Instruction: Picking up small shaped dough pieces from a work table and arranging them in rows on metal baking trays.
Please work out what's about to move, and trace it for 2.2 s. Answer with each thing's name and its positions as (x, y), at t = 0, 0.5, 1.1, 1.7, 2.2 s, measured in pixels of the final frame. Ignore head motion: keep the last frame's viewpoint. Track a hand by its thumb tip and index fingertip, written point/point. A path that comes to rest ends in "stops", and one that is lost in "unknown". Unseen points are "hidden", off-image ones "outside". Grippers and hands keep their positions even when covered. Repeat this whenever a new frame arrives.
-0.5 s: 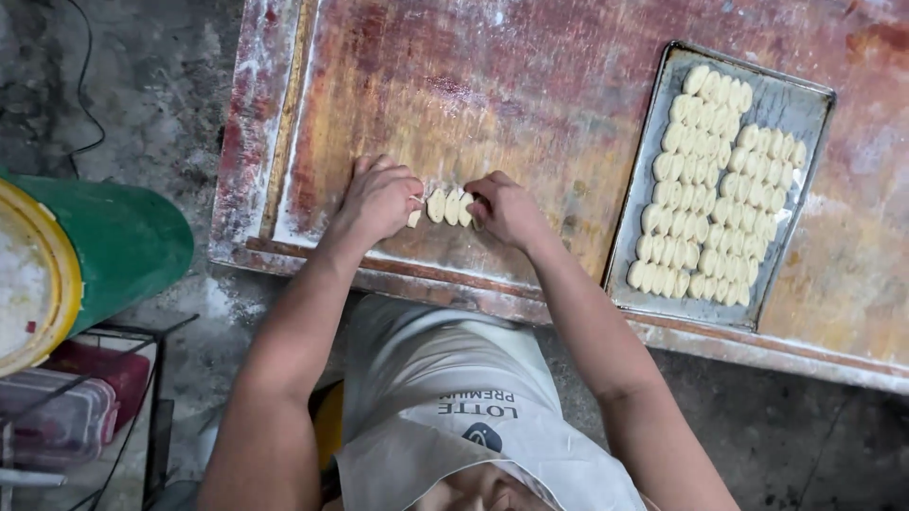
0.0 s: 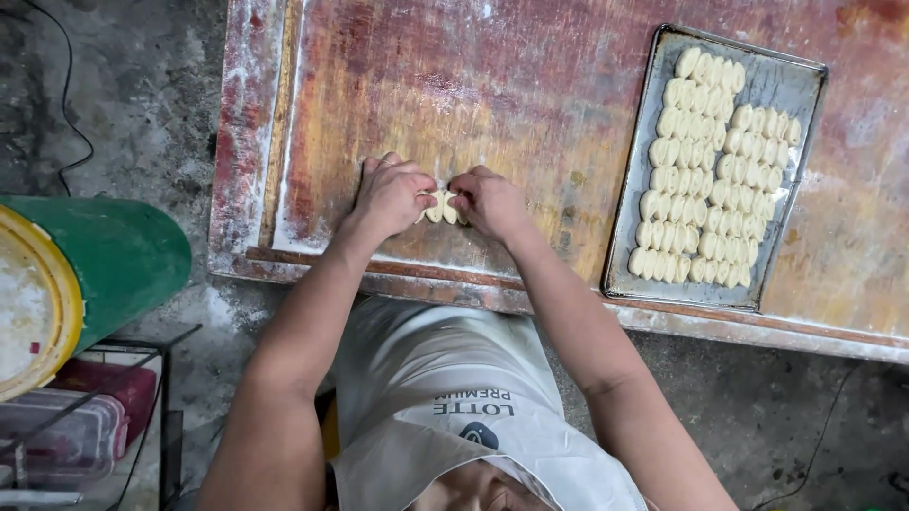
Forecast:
bunch of oval dough pieces: (445, 207) (615, 147) (750, 102) stops
metal baking tray with rows of dough: (714, 169) (714, 169) (714, 169) (711, 174) (615, 148)
left hand: (434, 203)/(431, 195) (614, 142)/(616, 139) (757, 92)/(751, 81) (618, 170)/(641, 135) (505, 152)/(513, 118)
right hand: (452, 200)/(450, 192) (627, 146)/(624, 143) (768, 90)/(767, 90) (778, 138)/(797, 116) (592, 154)/(597, 122)

